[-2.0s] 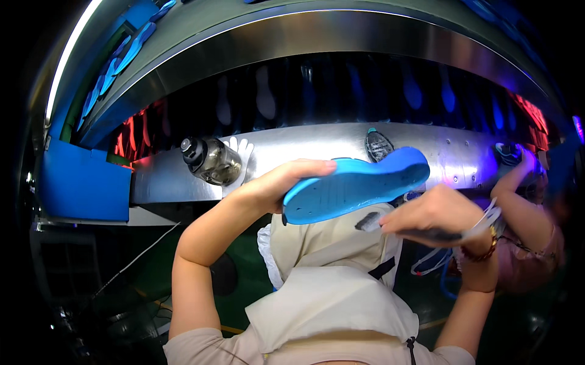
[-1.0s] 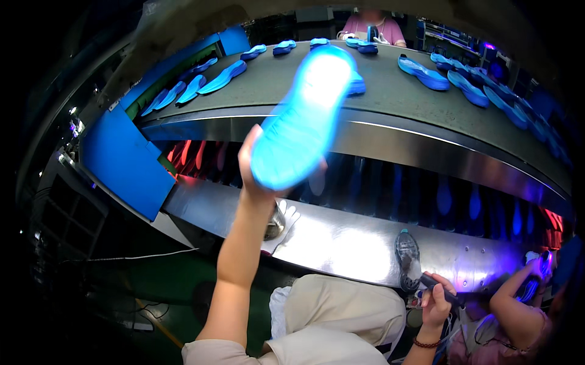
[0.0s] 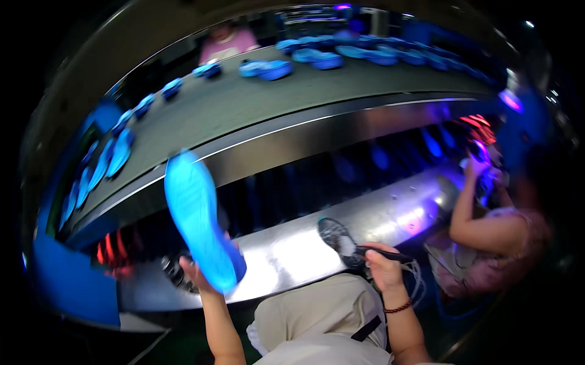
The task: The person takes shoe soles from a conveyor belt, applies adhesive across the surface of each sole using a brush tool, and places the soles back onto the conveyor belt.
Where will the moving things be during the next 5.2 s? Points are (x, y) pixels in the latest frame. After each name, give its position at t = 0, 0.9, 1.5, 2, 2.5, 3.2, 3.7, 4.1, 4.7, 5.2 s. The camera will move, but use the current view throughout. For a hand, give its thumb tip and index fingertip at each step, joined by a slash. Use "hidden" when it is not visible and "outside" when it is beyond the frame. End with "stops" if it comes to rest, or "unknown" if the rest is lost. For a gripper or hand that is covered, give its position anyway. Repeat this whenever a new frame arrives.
blue shoe sole: (203, 222) (284, 258) (296, 268) (258, 245) (249, 238) (322, 264) (303, 280) (268, 274) (263, 272) (250, 265)
black glue brush with tube: (375, 253) (315, 285) (334, 254) (342, 271) (348, 286) (353, 302) (352, 290) (355, 311) (337, 316) (333, 313)
left hand: (198, 256)/(216, 232) (255, 256)/(293, 243) (257, 256)/(303, 243) (219, 250)/(274, 223) (205, 244)/(264, 214) (286, 257)/(313, 258) (268, 266)/(293, 269) (224, 254)/(255, 252) (227, 258)/(267, 239) (210, 249)/(254, 230)
right hand: (367, 254)/(362, 243) (308, 285)/(305, 278) (321, 274)/(313, 263) (330, 286)/(322, 277) (342, 291)/(334, 283) (343, 309)/(331, 304) (351, 300)/(339, 297) (351, 318)/(343, 311) (315, 314)/(310, 309) (329, 316)/(318, 308)

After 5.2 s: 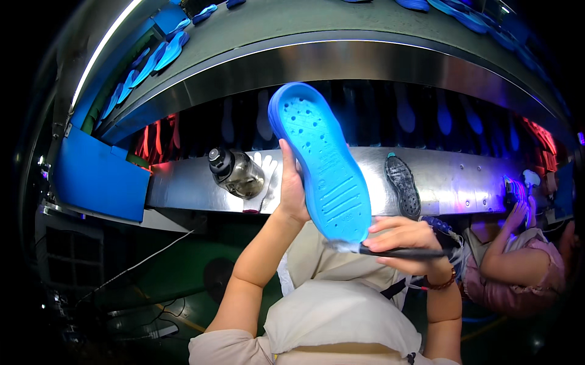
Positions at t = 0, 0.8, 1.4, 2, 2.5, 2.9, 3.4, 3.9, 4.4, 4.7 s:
blue shoe sole: (324, 166) (365, 129) (393, 214) (377, 204) (360, 174) (195, 19) stops
blue shoe sole: outside outside outside outside outside outside outside (405, 2) (357, 32) (346, 93)
black glue brush with tube: (391, 251) (404, 216) (412, 260) (437, 226) (407, 226) (446, 135) (434, 151) (424, 164) (415, 175) (433, 206)
left hand: (277, 141)/(334, 133) (317, 150)/(352, 141) (366, 184)/(378, 198) (344, 189)/(358, 194) (325, 172)/(350, 172) (190, 52)/(218, 39) outside (390, 14)/(385, 4) (314, 24)/(315, 19) (312, 129)/(319, 122)
right hand: (384, 253)/(379, 240) (394, 229)/(390, 217) (404, 261)/(393, 254) (421, 241)/(412, 229) (411, 222)/(404, 208) (431, 125)/(453, 91) (417, 96)/(428, 67) (416, 96)/(423, 65) (409, 153)/(416, 143) (427, 192)/(428, 188)

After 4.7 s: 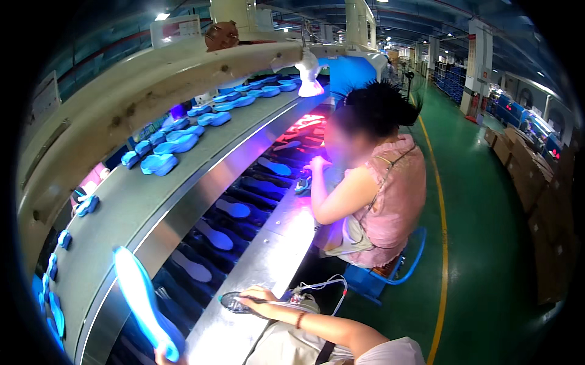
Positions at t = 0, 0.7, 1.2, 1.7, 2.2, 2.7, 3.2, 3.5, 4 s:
blue shoe sole: (146, 303) (220, 345) (220, 345) (220, 345) (220, 345) (220, 345) (220, 345) (224, 344) (211, 354)
black glue brush with tube: (256, 300) (269, 303) (265, 301) (270, 300) (272, 298) (276, 294) (270, 294) (276, 296) (279, 282)
smartphone: hidden (28, 171) (53, 137) (44, 126) (49, 117) (55, 113) hidden hidden hidden
right hand: (240, 302)/(240, 296) (251, 299)/(250, 302) (250, 299)/(250, 301) (253, 296)/(251, 300) (256, 293)/(254, 297) (261, 289)/(259, 294) (255, 291)/(252, 294) (265, 295)/(261, 296) (269, 287)/(262, 283)

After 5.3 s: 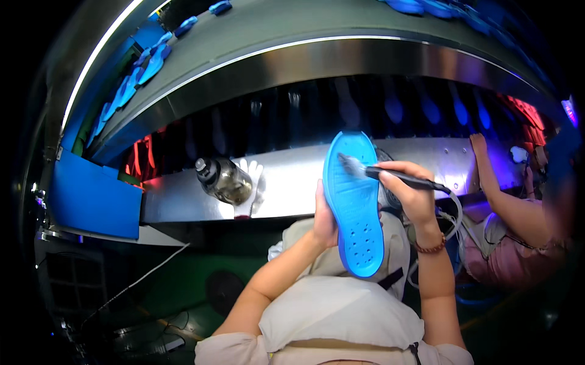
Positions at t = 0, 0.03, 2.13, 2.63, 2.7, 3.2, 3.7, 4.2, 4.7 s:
blue shoe sole: (355, 203) (357, 209) (370, 213) (352, 205) (348, 204) (339, 189) (319, 177) (352, 137) (349, 121)
black glue brush with tube: (395, 176) (392, 187) (418, 238) (417, 214) (414, 225) (386, 239) (410, 230) (402, 222) (399, 225)
left hand: (317, 183)/(371, 188) (319, 183)/(374, 189) (350, 197)/(366, 203) (301, 184)/(330, 190) (293, 182)/(322, 186) (296, 163)/(350, 156) (264, 156)/(324, 137) (296, 166)/(353, 145) (299, 151)/(342, 135)
right hand: (379, 189)/(374, 180) (375, 195)/(369, 186) (405, 251)/(395, 241) (410, 226)/(404, 212) (412, 237)/(407, 224) (377, 238)/(375, 230) (394, 241)/(390, 229) (398, 231)/(394, 217) (397, 231)/(393, 220)

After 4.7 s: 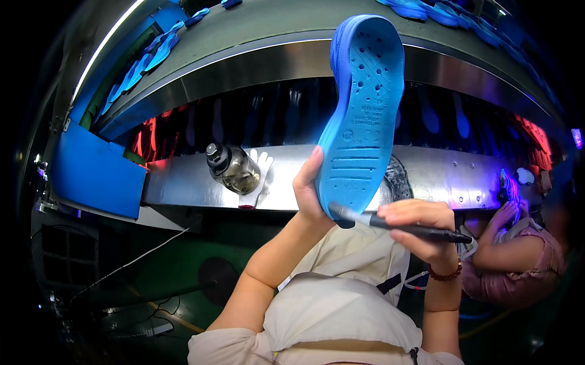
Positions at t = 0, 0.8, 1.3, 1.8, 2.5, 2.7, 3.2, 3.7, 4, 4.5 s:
blue shoe sole: (363, 120) (388, 217) (391, 186) (383, 107) outside stops
blue shoe sole: hidden hidden outside outside outside outside (423, 17) (386, 190) (392, 205) (369, 188)
black glue brush with tube: (400, 226) (424, 255) (418, 197) (449, 225) (431, 204) (432, 220) (446, 221) (464, 217) (433, 181) (412, 242)
left hand: (311, 144)/(355, 134) (377, 189)/(375, 205) (354, 171)/(377, 179) (316, 110)/(359, 111) (432, 22)/outside (430, 35)/(413, 6) (426, 27)/(412, 24) (365, 175)/(399, 184) (354, 177)/(405, 193) (333, 167)/(383, 178)
right hand: (398, 232)/(395, 221) (418, 257)/(407, 250) (420, 199)/(414, 191) (437, 226)/(434, 214) (427, 194)/(422, 190) (431, 207)/(424, 204) (438, 217)/(439, 207) (460, 218)/(457, 204) (425, 178)/(422, 169) (401, 237)/(397, 227)

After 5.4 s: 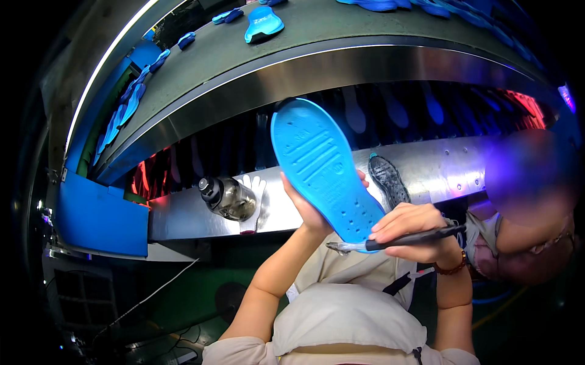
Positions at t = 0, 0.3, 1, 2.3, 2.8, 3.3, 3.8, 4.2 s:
blue shoe sole: (327, 173) (312, 165) (385, 151) (336, 187) (343, 190) (320, 154) (347, 120) (362, 111)
black glue brush with tube: (398, 241) (409, 240) (406, 242) (417, 218) (410, 203) (417, 232) (406, 223) (417, 213)
left hand: (279, 173)/(348, 158) (257, 171)/(323, 141) (324, 178)/(363, 162) (300, 166)/(351, 161) (296, 161)/(351, 148) (258, 137)/(330, 118) (303, 153)/(347, 135) (312, 137)/(353, 127)
right hand: (387, 245)/(382, 232) (394, 243)/(389, 231) (399, 251)/(389, 235) (407, 225)/(404, 210) (392, 228)/(387, 213) (403, 242)/(397, 229) (391, 235)/(389, 220) (400, 229)/(396, 215)

